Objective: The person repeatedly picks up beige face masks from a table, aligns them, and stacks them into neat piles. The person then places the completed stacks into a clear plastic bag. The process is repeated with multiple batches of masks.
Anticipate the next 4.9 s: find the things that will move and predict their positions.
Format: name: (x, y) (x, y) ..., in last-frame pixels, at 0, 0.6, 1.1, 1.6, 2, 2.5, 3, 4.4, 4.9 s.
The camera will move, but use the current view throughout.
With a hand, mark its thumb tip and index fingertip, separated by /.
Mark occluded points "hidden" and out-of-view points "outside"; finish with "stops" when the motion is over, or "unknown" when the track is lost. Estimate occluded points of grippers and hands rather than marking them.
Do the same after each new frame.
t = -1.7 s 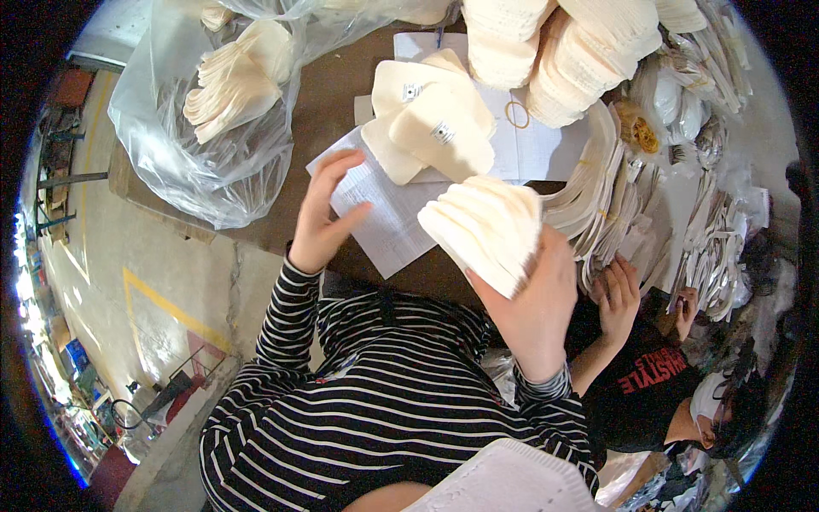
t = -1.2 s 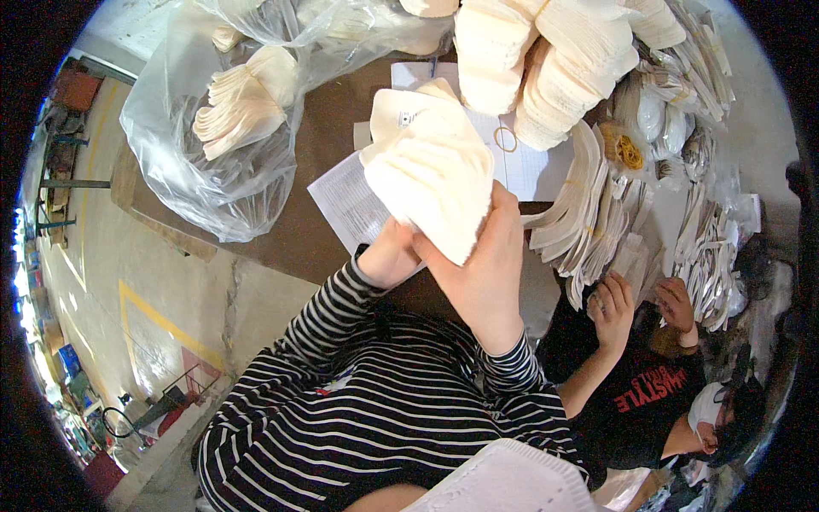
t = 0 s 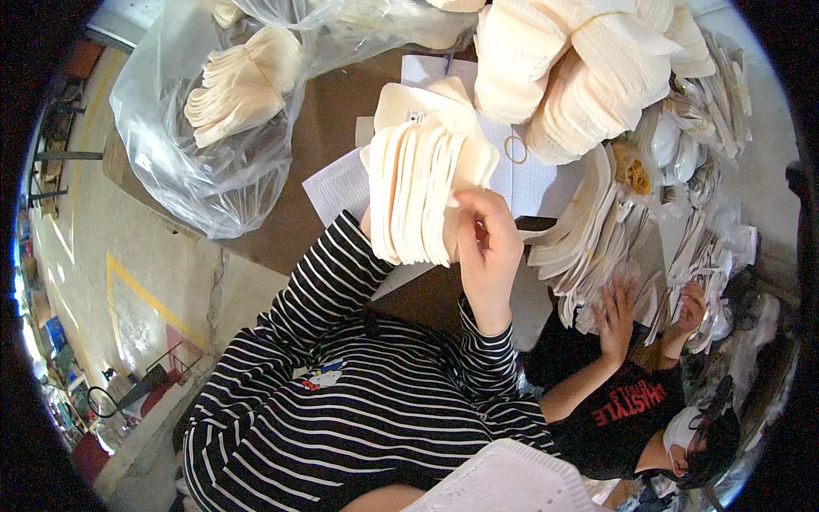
stack of beige masks: (416, 192) (419, 191) (424, 190) (430, 194) (433, 194) (433, 193) (433, 187) (439, 186) (444, 187)
left hand: (407, 173)/(440, 168) (400, 151)/(437, 142) (401, 153)/(440, 145) (402, 172)/(441, 168) (402, 176)/(442, 173) (405, 169)/(447, 169) (412, 160)/(456, 161) (404, 171)/(452, 175) (405, 170)/(455, 174)
right hand: (458, 216)/(466, 187) (442, 226)/(453, 196) (440, 224)/(454, 205) (452, 218)/(460, 204) (455, 217)/(466, 202) (428, 227)/(450, 202) (417, 228)/(438, 198) (430, 222)/(443, 207) (432, 220)/(446, 206)

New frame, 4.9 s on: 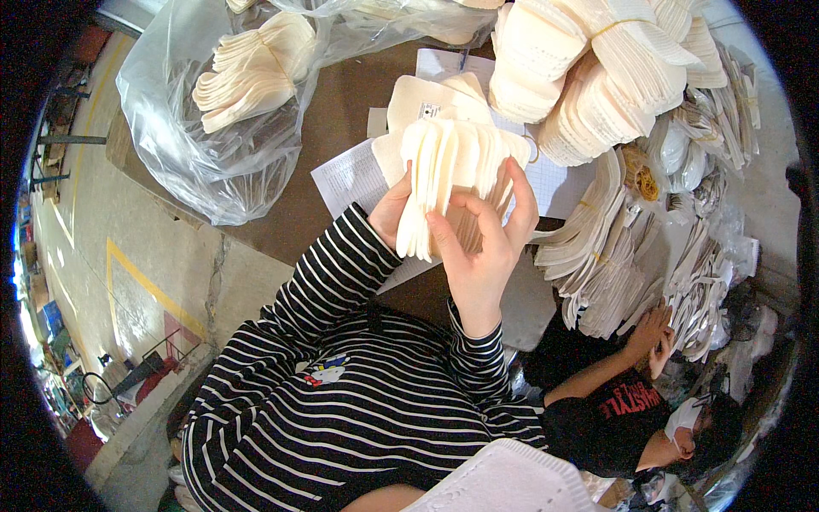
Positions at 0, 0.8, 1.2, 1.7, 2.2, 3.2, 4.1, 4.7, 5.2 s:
stack of beige masks: (456, 182) (457, 181) (457, 185) (451, 184) (453, 195) (324, 165) (360, 202) (426, 232) (440, 190)
single beige mask with logo: hidden hidden hidden hidden (567, 218) (456, 151) stops
left hand: (415, 163)/(465, 170) (410, 159)/(467, 167) (417, 165)/(461, 168) (420, 174)/(449, 167) (441, 193)/(447, 173) (341, 190)/(320, 129) (325, 192)/(357, 178) (394, 224)/(431, 203) (427, 180)/(465, 176)
right hand: (443, 214)/(458, 201) (444, 215)/(461, 196) (441, 223)/(461, 210) (447, 222)/(473, 203) (542, 255)/(565, 227) (527, 165)/(534, 161) (514, 168)/(525, 157) (503, 209)/(504, 200) (570, 255)/(590, 187)

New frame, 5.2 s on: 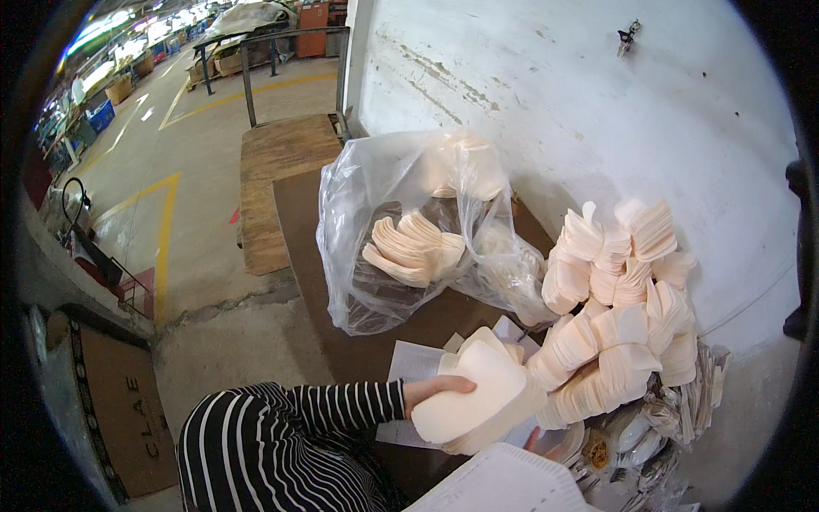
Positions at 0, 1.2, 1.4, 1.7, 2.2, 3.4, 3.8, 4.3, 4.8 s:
stack of beige masks: (476, 399) (490, 418) (466, 422) (414, 457) (464, 390) (679, 277) stops
stack of beige masks: (401, 260) (401, 260) (401, 260) (401, 260) (401, 260) (401, 260) (409, 258) (389, 276) (393, 260)
left hand: (475, 389)/(489, 402) (482, 416)/(505, 414) (470, 417)/(488, 430) (449, 470)/(430, 463) (462, 384)/(466, 375) (415, 369)/(427, 365) (400, 278)/(411, 234) (385, 310)/(412, 258) (391, 286)/(402, 250)
right hand: (531, 469)/(562, 437) (498, 415)/(515, 391) (493, 419)/(508, 394) (469, 432)/(476, 409) (464, 450)/(499, 422) (665, 307)/(676, 290) (501, 449)/(506, 433) (483, 461)/(489, 445) (473, 460)/(479, 445)

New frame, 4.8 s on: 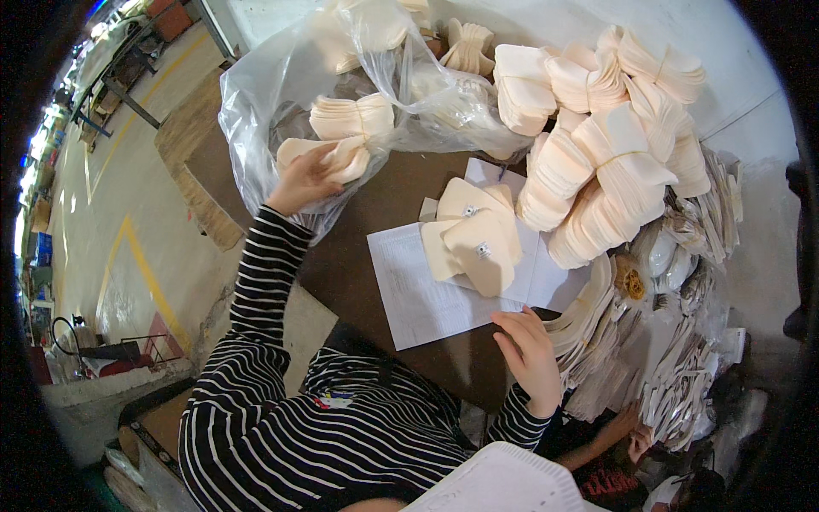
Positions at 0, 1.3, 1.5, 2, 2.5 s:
stack of beige masks: (325, 159) (469, 300) (477, 304) (464, 265) (456, 282)
left hand: (335, 185)/(330, 144) (427, 328)/(443, 257) (441, 331)/(451, 262) (430, 296)/(427, 247) (436, 302)/(426, 261)
right hand: (498, 336)/(498, 317) (466, 341)/(497, 297) (465, 340)/(533, 296) (457, 301)/(505, 263) (460, 323)/(476, 294)

